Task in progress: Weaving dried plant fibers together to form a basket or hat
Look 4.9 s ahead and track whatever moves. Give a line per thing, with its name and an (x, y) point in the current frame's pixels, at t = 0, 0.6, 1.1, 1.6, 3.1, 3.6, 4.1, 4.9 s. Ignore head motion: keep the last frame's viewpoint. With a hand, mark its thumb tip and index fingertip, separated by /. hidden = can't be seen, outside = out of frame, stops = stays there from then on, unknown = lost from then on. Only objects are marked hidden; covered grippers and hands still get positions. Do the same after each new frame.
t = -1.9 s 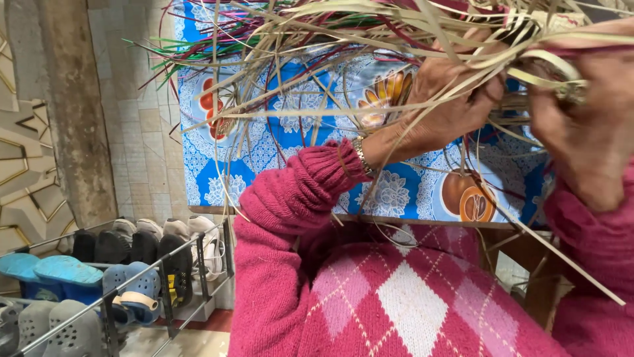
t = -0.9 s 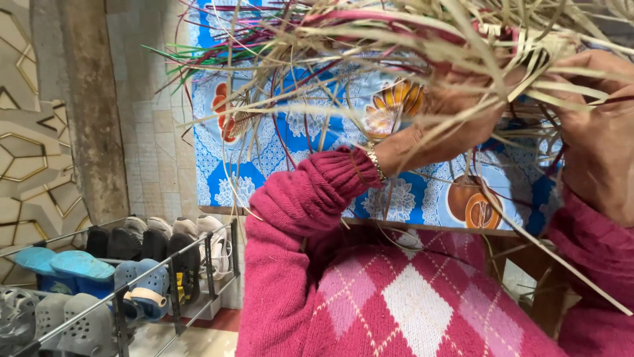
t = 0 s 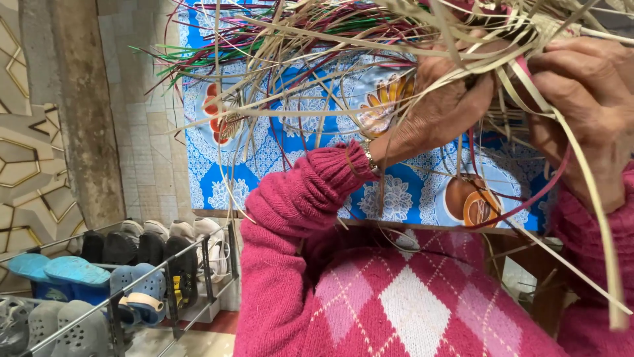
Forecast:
partly woven straw basket with loose strands: (540, 28) (556, 43) (554, 46) (551, 43) (516, 76) (527, 70) (529, 36) (529, 55)
left hand: (488, 66)/(509, 47) (503, 70)/(523, 42) (506, 72)/(520, 50) (515, 82)/(533, 56) (496, 67)/(509, 63) (497, 65)/(493, 75) (504, 24)/(477, 56) (497, 57)/(505, 39)
right hand: (515, 87)/(522, 78) (540, 87)/(558, 104) (529, 80)/(532, 96) (547, 62)/(549, 64) (520, 84)/(537, 73) (632, 121)/(592, 107) unknown

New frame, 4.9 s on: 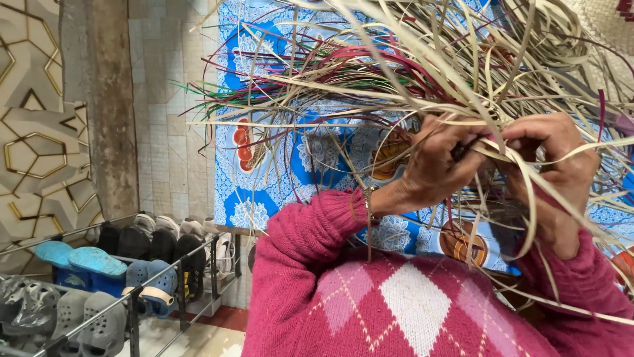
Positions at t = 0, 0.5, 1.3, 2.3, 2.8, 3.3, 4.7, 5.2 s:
partly woven straw basket with loose strands: (510, 149) (514, 150) (515, 150) (520, 126) (522, 125) stops
left hand: (486, 141)/(493, 131) (501, 143)/(492, 123) (505, 138)/(492, 141) (468, 136)/(474, 130) (475, 141)/(470, 141) (475, 137)/(497, 114) (482, 138)/(491, 126) (478, 164)/(494, 143)
right hand: (495, 141)/(508, 136) (537, 188)/(557, 161) (441, 206)/(445, 181) (490, 174)/(484, 163) (476, 144)/(489, 128) (485, 160)/(482, 150) (489, 163)/(499, 150) (512, 153)/(513, 155)

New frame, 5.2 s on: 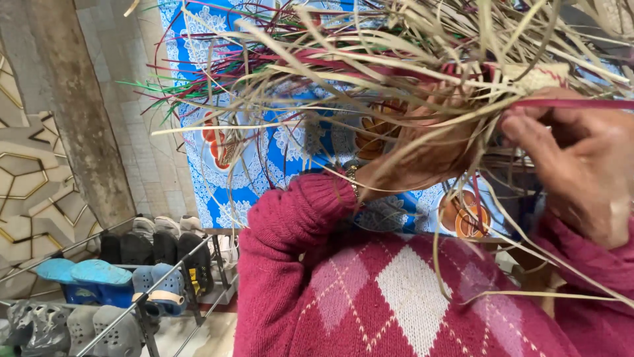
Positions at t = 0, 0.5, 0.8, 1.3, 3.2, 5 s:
partly woven straw basket with loose strands: (527, 81) (526, 81) (531, 89) (533, 100) (535, 108) (516, 93)
left hand: (474, 131)/(490, 107) (476, 119)/(498, 99) (486, 108)/(503, 94) (495, 137)/(510, 128) (503, 141)/(512, 117) (485, 123)/(491, 112)
right hand: (512, 120)/(513, 123) (502, 131)/(507, 120) (498, 173)/(508, 164) (514, 135)/(527, 140) (537, 146)/(538, 149) (521, 118)/(521, 106)

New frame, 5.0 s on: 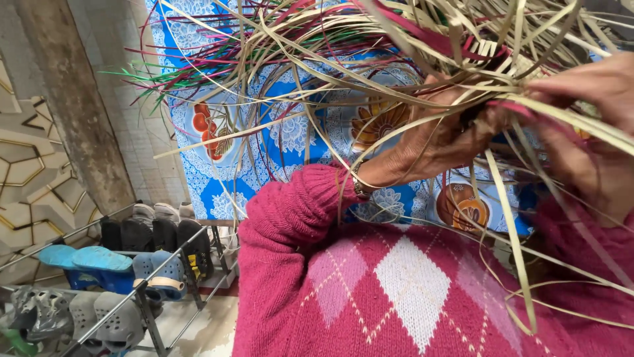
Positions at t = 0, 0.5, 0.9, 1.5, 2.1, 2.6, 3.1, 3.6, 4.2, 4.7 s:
partly woven straw basket with loose strands: (520, 77) (515, 72) (528, 82) (517, 59) (525, 55) (534, 68) (537, 64) (540, 61) (542, 66) (539, 61)
left hand: (485, 110)/(493, 98) (487, 104)/(495, 75) (494, 91)/(488, 63) (485, 75)/(496, 68) (462, 87)/(467, 98) (465, 109)/(459, 105) (472, 109)/(471, 103) (478, 97)/(486, 93) (503, 116)/(515, 91) (497, 110)/(513, 88)
right hand: (524, 106)/(525, 92) (486, 147)/(501, 136) (537, 99)/(550, 86) (496, 92)/(495, 83) (513, 83)/(513, 84) (490, 122)/(488, 104) (502, 120)/(493, 106) (494, 118)/(502, 108) (527, 123)/(531, 121) (506, 122)/(515, 105)

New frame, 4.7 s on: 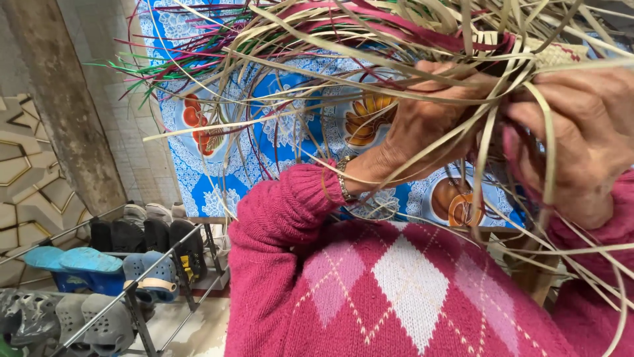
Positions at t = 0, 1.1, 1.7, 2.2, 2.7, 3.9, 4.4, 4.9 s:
partly woven straw basket with loose strands: (535, 55) (539, 70) (546, 80) (545, 84) (543, 82) (524, 90) (527, 94) (518, 90)
left hand: (493, 105)/(509, 82) (502, 121)/(510, 97) (496, 114)/(514, 86) (503, 125)/(524, 100) (497, 144)/(519, 131) (468, 110)/(488, 74) (478, 151)/(501, 111) (488, 127)/(489, 109)
right hand: (502, 117)/(511, 100) (509, 123)/(529, 95) (520, 131)/(525, 130) (520, 129)/(525, 128) (523, 130)/(528, 137) (486, 156)/(498, 151) (512, 139)/(511, 137) (540, 156)/(530, 149)

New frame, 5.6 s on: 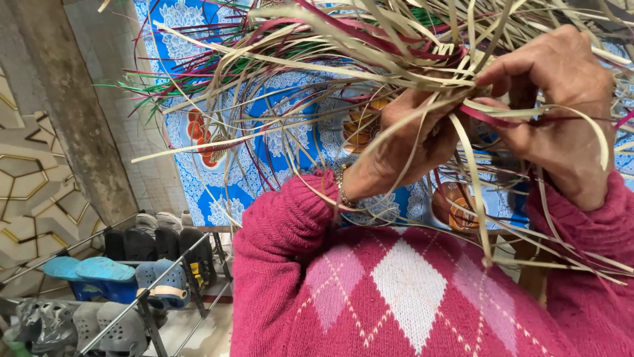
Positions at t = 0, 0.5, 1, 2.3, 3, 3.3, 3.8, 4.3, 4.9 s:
partly woven straw basket with loose strands: (490, 74) (484, 73) (493, 93) (500, 101) (476, 88) (472, 83) (465, 84) (471, 90) (490, 92)
left hand: (445, 116)/(467, 89) (459, 98)/(461, 84) (467, 91)/(469, 88) (465, 107)/(481, 96) (443, 121)/(428, 121) (441, 125)/(416, 119) (413, 131)/(410, 140) (438, 136)/(436, 122) (439, 120)/(447, 119)
right hand: (463, 106)/(480, 85) (465, 141)/(479, 120) (579, 83)/(569, 68) (538, 331)/(536, 308) (470, 126)/(467, 122) (459, 136)/(458, 121) (459, 138)/(460, 121) (454, 124)/(459, 119) (469, 168)/(464, 137)

